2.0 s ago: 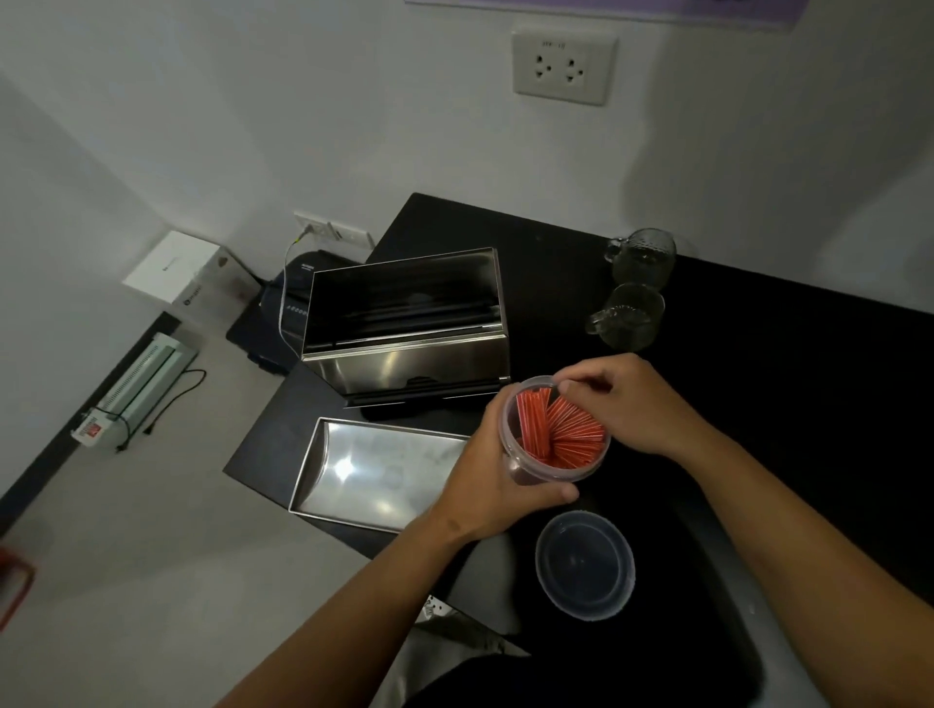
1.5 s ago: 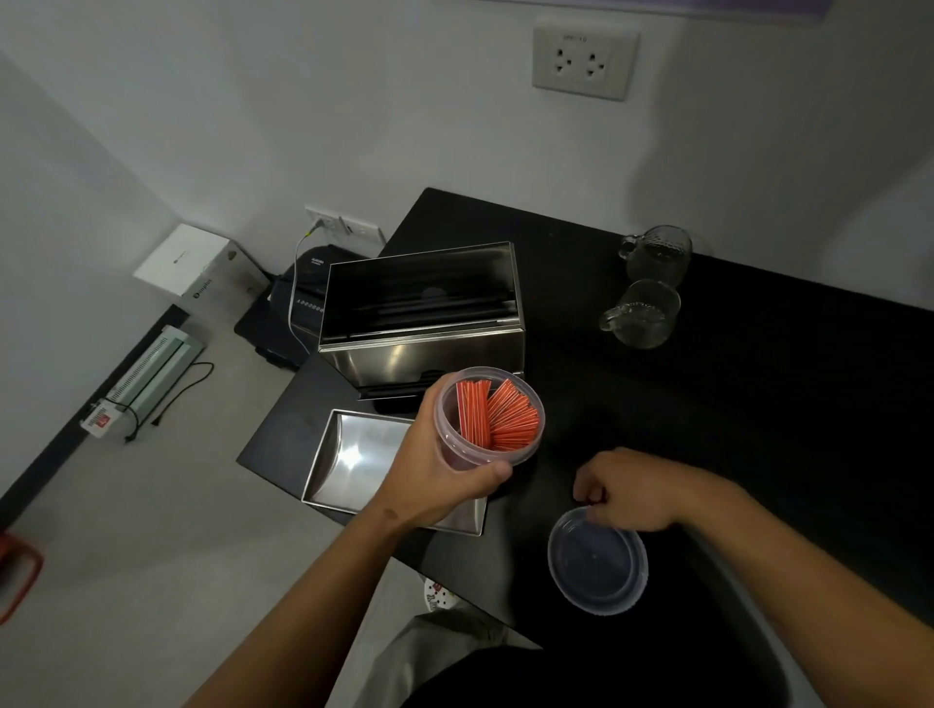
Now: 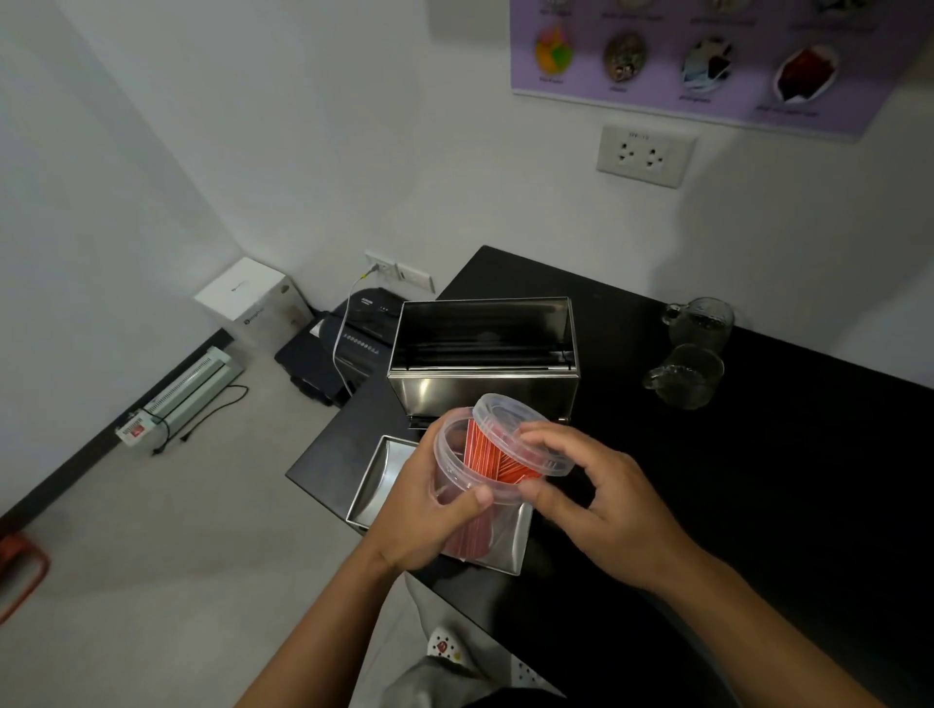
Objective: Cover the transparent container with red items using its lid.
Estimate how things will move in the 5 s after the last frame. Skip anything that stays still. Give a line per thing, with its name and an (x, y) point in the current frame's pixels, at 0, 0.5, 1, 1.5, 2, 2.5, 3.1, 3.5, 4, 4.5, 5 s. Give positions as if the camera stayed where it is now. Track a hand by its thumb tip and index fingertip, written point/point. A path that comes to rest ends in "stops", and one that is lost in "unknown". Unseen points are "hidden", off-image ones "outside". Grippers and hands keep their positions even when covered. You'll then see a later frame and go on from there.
transparent container with red sticks: (480, 479) (486, 481) (484, 479) (483, 476) (494, 439) (498, 422) (498, 406) (511, 394) (521, 402) (506, 378) (520, 400)
round clear plastic lid: (521, 434) (508, 418) (500, 419) (497, 423) (518, 386) (529, 369) (511, 344) (486, 346) (476, 355) (451, 336) (471, 348)
left hand: (500, 472)/(484, 401) (479, 424)/(484, 387) (453, 398)/(492, 402) (462, 397)/(492, 397) (438, 372)/(491, 375) (451, 356)/(483, 403) (431, 362)/(488, 366) (479, 326)/(470, 276) (503, 378)/(507, 292) (473, 349)/(470, 277) (494, 371)/(487, 300)
right hand: (522, 483)/(518, 432) (516, 476)/(512, 409) (517, 471)/(502, 416) (516, 471)/(506, 422) (538, 433)/(536, 377) (512, 389)/(513, 327) (483, 429)/(513, 353) (481, 423)/(522, 318) (495, 427)/(513, 325) (493, 426)/(525, 308) (534, 393)/(526, 349)

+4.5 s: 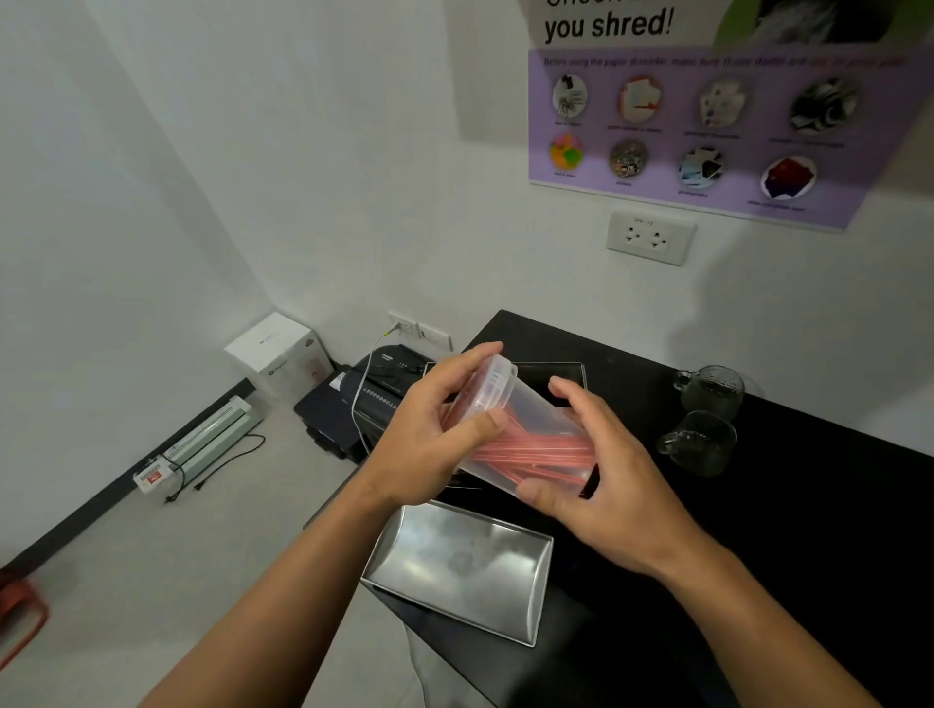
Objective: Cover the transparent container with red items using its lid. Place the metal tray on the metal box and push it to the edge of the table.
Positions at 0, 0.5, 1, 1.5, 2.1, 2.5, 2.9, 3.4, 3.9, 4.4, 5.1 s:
transparent container with red sticks: (528, 441) (542, 462) (536, 451) (545, 483) (542, 481) (561, 474) (635, 515) (691, 577) (676, 575) stops
round clear plastic lid: (480, 400) (498, 412) (500, 407) (506, 429) (515, 445) (552, 450) (638, 502) (696, 569) (683, 569) stops
shiny metal tray: (460, 565) (460, 565) (460, 565) (460, 565) (460, 565) (460, 565) (460, 565) (460, 565) (460, 565) (463, 567) (422, 516)
left hand: (500, 413)/(498, 348) (518, 434)/(513, 368) (526, 423)/(523, 360) (525, 437)/(527, 384) (517, 422)/(518, 378) (510, 433)/(517, 438) (597, 489)/(597, 482) (647, 553)/(640, 530) (482, 509)/(481, 483) (408, 565)/(400, 525) (361, 522)/(334, 449)
right hand: (517, 486)/(547, 378) (555, 456)/(548, 414) (496, 508)/(538, 385) (532, 486)/(517, 428) (520, 505)/(523, 411) (588, 460)/(567, 421) (666, 489)/(656, 488) (723, 554)/(718, 559) (569, 509)/(569, 481) (524, 570)/(557, 521) (517, 534)/(501, 521)

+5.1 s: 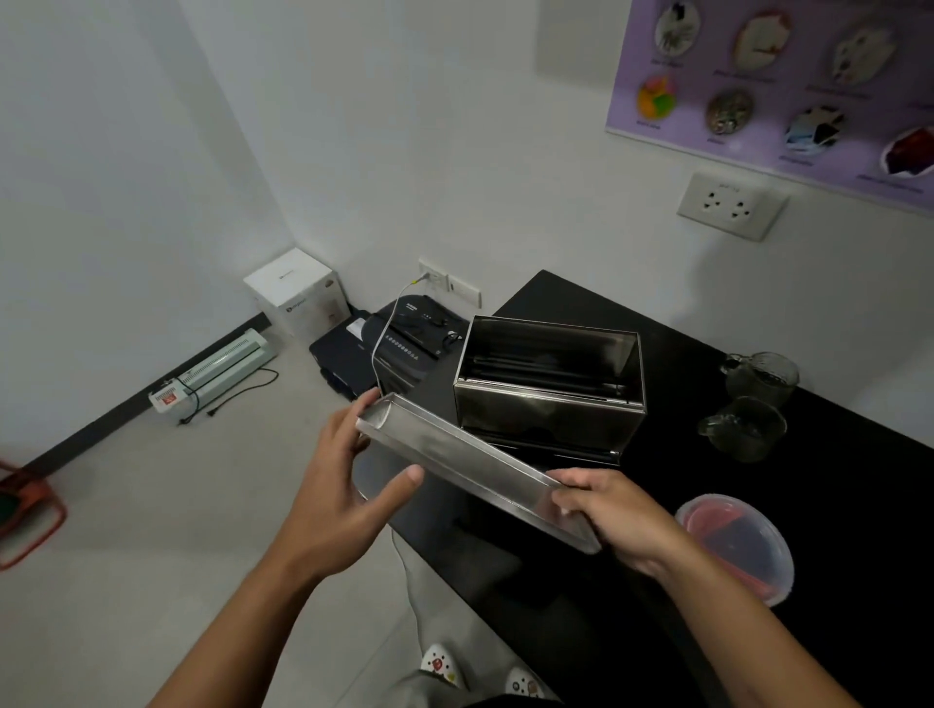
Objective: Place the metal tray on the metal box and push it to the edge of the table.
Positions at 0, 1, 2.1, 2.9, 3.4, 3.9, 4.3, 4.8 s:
shiny metal tray: (476, 469) (527, 348) (553, 337) (553, 348) stops
left hand: (415, 468)/(384, 391) (453, 340)/(452, 338) (505, 324)/(490, 318) (506, 336)/(489, 320) (510, 345)/(484, 318) (556, 417)/(564, 362) (561, 410)/(569, 359) (565, 408)/(585, 374)
right hand: (556, 495)/(538, 481) (613, 355)/(635, 324) (619, 345)/(635, 336) (622, 367)/(636, 349) (634, 368)/(635, 343) (629, 425)/(617, 354) (626, 421)/(619, 354) (624, 417)/(621, 364)

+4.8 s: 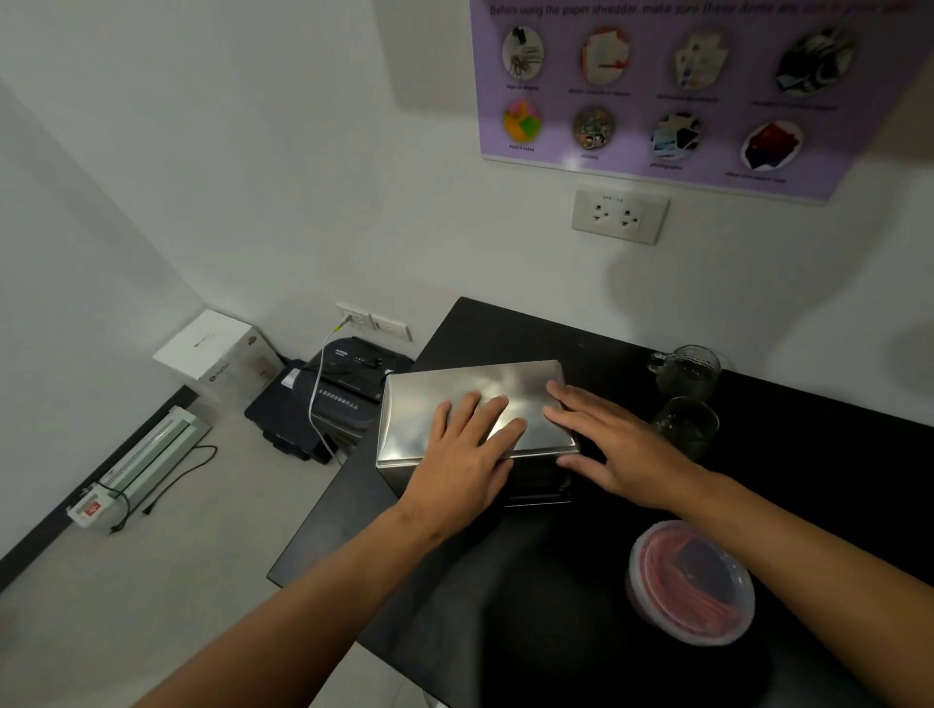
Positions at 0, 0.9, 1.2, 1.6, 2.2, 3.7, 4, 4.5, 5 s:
shiny metal tray: (474, 413) (474, 413) (473, 415) (474, 412) (474, 412) (503, 288) stops
stainless steel box: (504, 466) (504, 466) (504, 466) (504, 466) (488, 465) (496, 343) (496, 338) stops
left hand: (499, 463)/(512, 423) (412, 408)/(408, 384) (382, 439)/(391, 414) (380, 440)/(379, 417) (424, 465)/(379, 412) (452, 301)/(449, 272) (455, 295)/(454, 270) (453, 294)/(442, 277) (468, 362)/(451, 332)
right hand: (560, 460)/(547, 403) (496, 401)/(489, 361) (403, 407)/(393, 394) (405, 412)/(397, 401) (525, 449)/(556, 378) (527, 317)/(584, 302) (527, 311)/(586, 298) (535, 315)/(591, 299) (609, 389)/(613, 345)

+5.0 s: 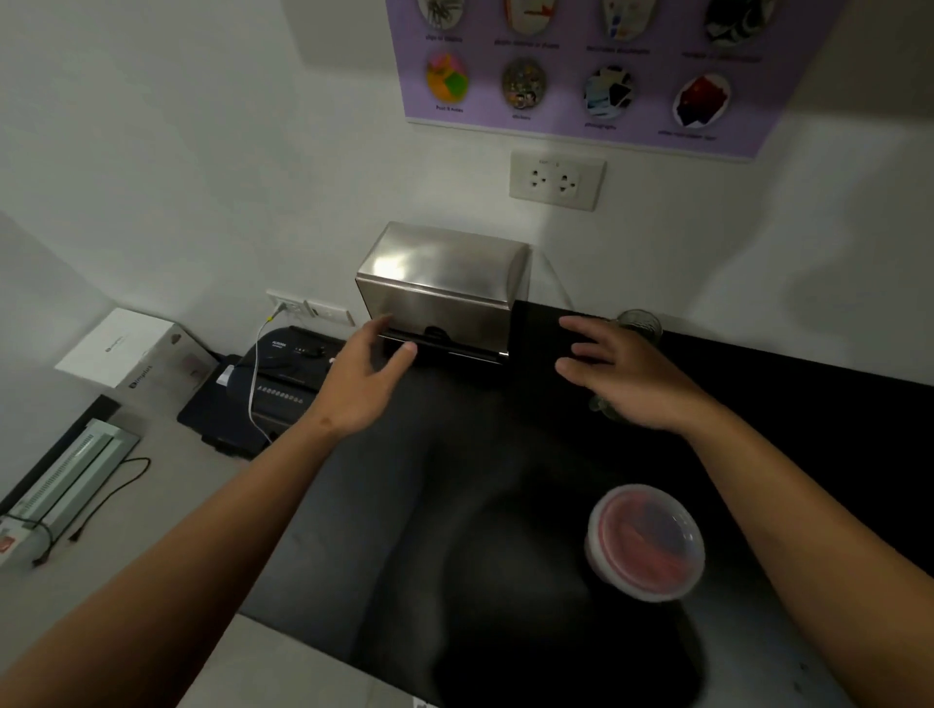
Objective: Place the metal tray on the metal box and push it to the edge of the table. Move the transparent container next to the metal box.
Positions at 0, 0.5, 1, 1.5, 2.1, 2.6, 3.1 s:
transparent container with red sticks: (641, 543) (641, 543) (632, 538) (575, 464) (555, 367) (562, 330) (562, 326)
round clear plastic lid: (647, 542) (647, 542) (639, 535) (582, 458) (559, 353) (567, 314) (565, 310)
left hand: (410, 346)/(389, 315) (566, 509)/(541, 440) (644, 577)/(632, 495) (576, 502)/(566, 440) (541, 383)/(536, 353) (553, 338)/(546, 316) (549, 343)/(539, 323)
right hand: (557, 362)/(558, 316) (687, 513)/(666, 435) (673, 604)/(665, 488) (605, 510)/(607, 417) (568, 384)/(576, 335) (574, 344)/(583, 300) (573, 338)/(583, 291)

